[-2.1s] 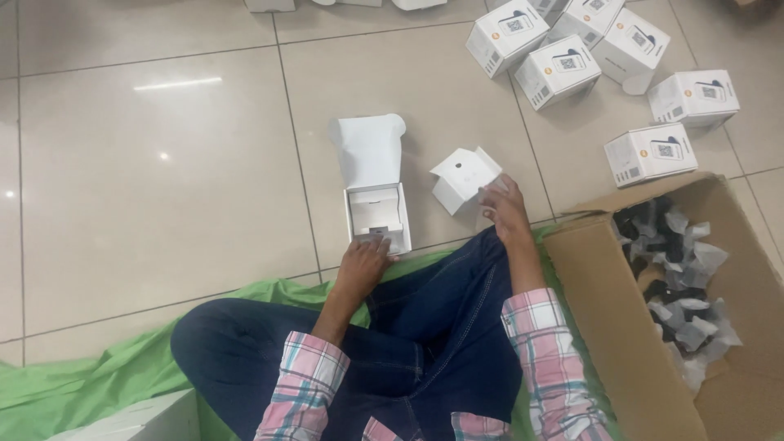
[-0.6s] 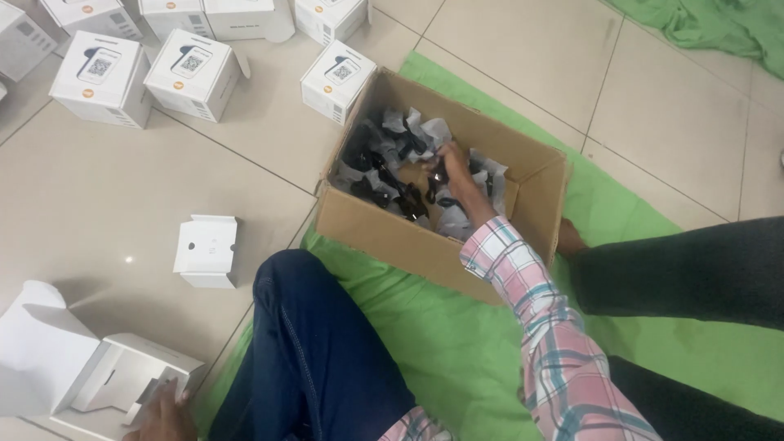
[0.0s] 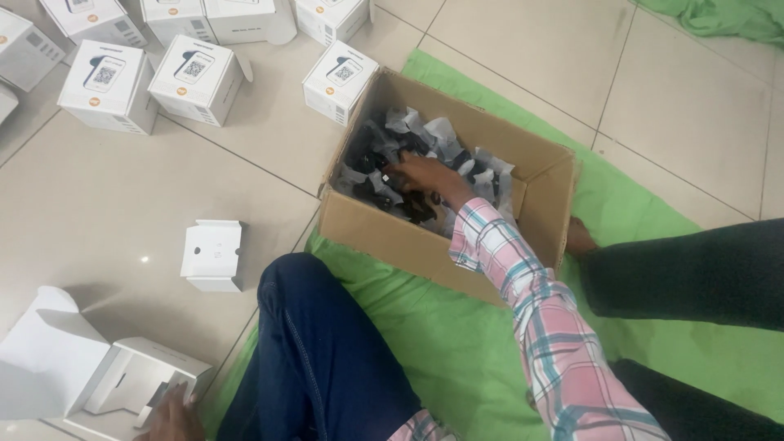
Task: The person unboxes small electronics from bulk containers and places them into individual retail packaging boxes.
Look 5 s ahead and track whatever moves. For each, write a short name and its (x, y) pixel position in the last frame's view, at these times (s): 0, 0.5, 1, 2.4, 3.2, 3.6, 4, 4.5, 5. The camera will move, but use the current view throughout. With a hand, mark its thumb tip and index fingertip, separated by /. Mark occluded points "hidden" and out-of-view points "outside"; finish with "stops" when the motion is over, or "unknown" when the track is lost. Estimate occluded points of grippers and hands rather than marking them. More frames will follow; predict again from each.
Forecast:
coiled black cable: (397, 180) (395, 181) (464, 165) outside outside stops
small plastic-wrapped adapter: hidden hidden (439, 143) outside (140, 423) (163, 415) (152, 397) (143, 399) (140, 398)
left hand: (189, 397)/(181, 384) (189, 399)/(180, 389) (192, 401)/(182, 386) outside (145, 438)/(142, 435) (172, 429)/(164, 427) (188, 434)/(160, 437) (196, 424)/(189, 434) (194, 422)/(187, 437)
right hand: (405, 188)/(392, 168) (403, 193)/(383, 178) (463, 127)/(449, 124) (139, 433)/(99, 431) outside/(93, 423) outside/(144, 435) (159, 419)/(132, 399) (145, 417)/(116, 404) (141, 415)/(109, 403)

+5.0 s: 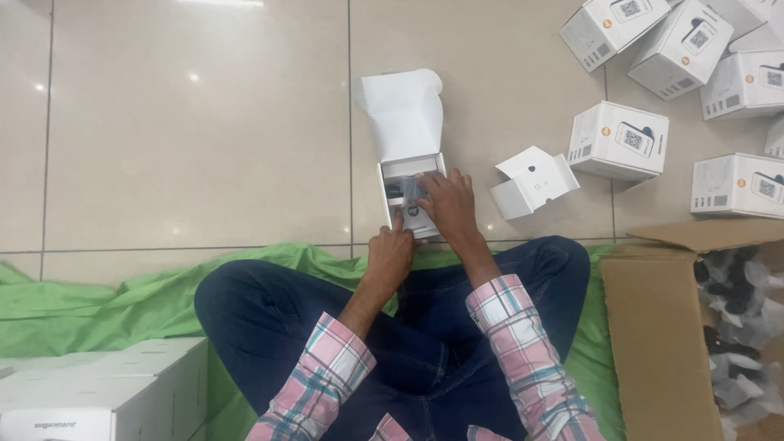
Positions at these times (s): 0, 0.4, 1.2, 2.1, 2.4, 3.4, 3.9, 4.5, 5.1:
white folded cardboard insert: (534, 181) (534, 181) (538, 167) (450, 188) (421, 187) (415, 190) (415, 188) (404, 188) (401, 189)
left hand: (424, 242)/(405, 243) (405, 242)/(406, 235) (414, 235)/(401, 231) (383, 175)/(382, 150) (400, 181)/(400, 159) (378, 172)/(385, 164) (393, 177)/(391, 172) (371, 166)/(374, 175) (366, 165)/(370, 179)
right hand: (416, 203)/(418, 177) (415, 192)/(415, 177) (501, 184)/(521, 159) (465, 167)/(455, 154) (415, 171)/(404, 164) (433, 174)/(436, 160) (414, 160)/(408, 147) (402, 151)/(395, 147) (407, 149)/(402, 151)

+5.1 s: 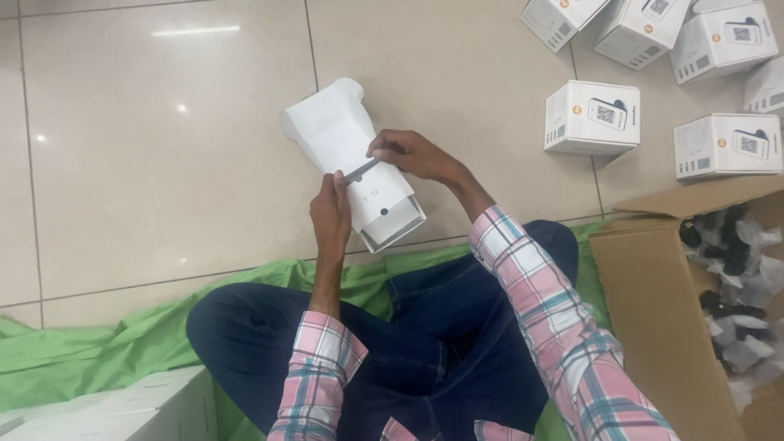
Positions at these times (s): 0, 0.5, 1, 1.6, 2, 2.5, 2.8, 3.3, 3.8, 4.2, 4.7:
left hand: (338, 175)/(345, 188) (332, 176)/(342, 183) (334, 175)/(342, 185) (351, 180)/(328, 168) (344, 181)/(327, 168) (341, 180)/(341, 174) (347, 178)/(349, 185) (346, 179)/(350, 184) (349, 179)/(344, 161) (364, 192)/(346, 168) (365, 207)/(360, 167)
right hand: (374, 154)/(371, 157) (364, 151)/(358, 153) (369, 166)/(361, 160) (371, 167)/(374, 161) (384, 175)/(389, 150) (379, 204)/(378, 182) (386, 215)/(369, 205) (384, 220)/(364, 203) (371, 233)/(368, 213) (420, 216)/(430, 139) (418, 198)/(407, 164)

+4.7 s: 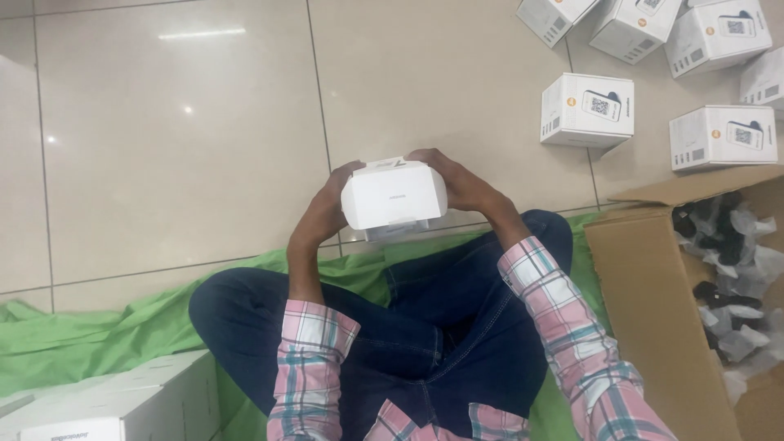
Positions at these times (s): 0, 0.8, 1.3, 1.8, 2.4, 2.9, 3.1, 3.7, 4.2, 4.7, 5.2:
white retail box with QR picture: (393, 198) (402, 195) (397, 200) (393, 186) (397, 174) (391, 172) (387, 176) (386, 159) (372, 201) outside outside
left hand: (366, 204)/(361, 165) (367, 204)/(363, 165) (345, 211)/(365, 175) (383, 229)/(358, 191) (372, 203)/(360, 194) (374, 216)/(350, 185) (373, 225)/(357, 171) (381, 201)/(364, 172) (382, 245)/(354, 214) outside outside
right hand: (418, 195)/(407, 160) (425, 178)/(411, 149) (442, 186)/(409, 162) (418, 215)/(418, 185) (422, 196)/(426, 189) (416, 214)/(429, 180) (408, 225)/(415, 176) (396, 203)/(421, 163) (431, 187)/(422, 178) (241, 369)/(239, 369) outside

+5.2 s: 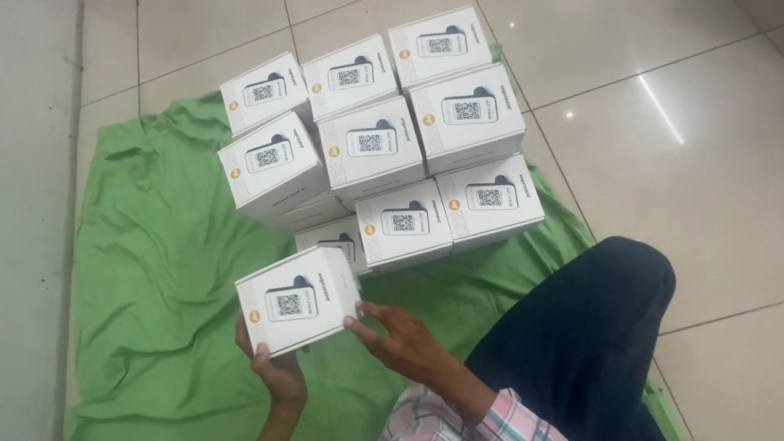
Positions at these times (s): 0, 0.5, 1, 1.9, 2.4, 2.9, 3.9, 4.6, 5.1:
white retail box with QR picture: (298, 301) (313, 274) (312, 271) hidden hidden hidden hidden hidden hidden
left hand: (267, 341)/(248, 307) (313, 309)/(287, 286) unknown
right hand: (366, 342)/(349, 321) (368, 297)/(349, 276) (533, 354)/(531, 333) outside outside outside outside outside outside

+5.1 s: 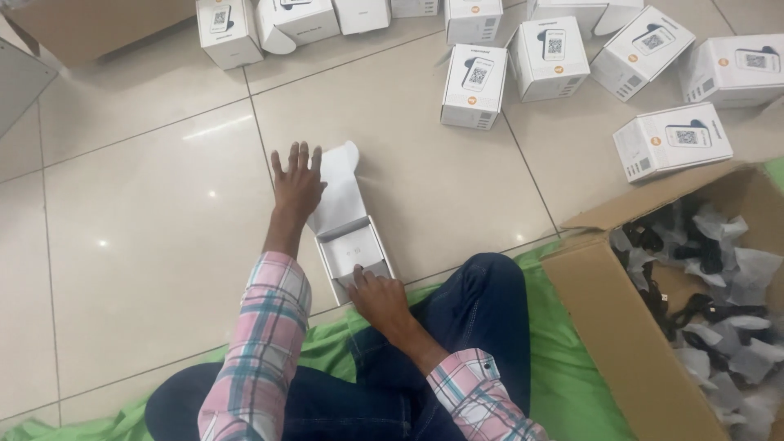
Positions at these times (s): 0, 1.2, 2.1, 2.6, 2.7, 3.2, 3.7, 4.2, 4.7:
white retail box with QR picture: (353, 255) (350, 250) (359, 246) (348, 240) (347, 238) (342, 247) stops
white folded cardboard insert: (353, 252) (342, 253) (452, 187) stops
coiled black cable: hidden hidden hidden hidden hidden (632, 216) (708, 220) (617, 233) (610, 234)
left hand: (324, 183)/(318, 148) (339, 283)/(317, 252) (383, 291)/(364, 273) (373, 290)/(358, 274) (371, 288)/(357, 271) (362, 289)/(354, 274) stops
right hand: (350, 285)/(357, 265) (361, 270)/(330, 234) (453, 191)/(465, 171) (592, 240)/(597, 220) (650, 241)/(652, 226) (611, 224)/(633, 221) (722, 216)/(714, 212) (600, 239)/(607, 222) (597, 243)/(617, 211)

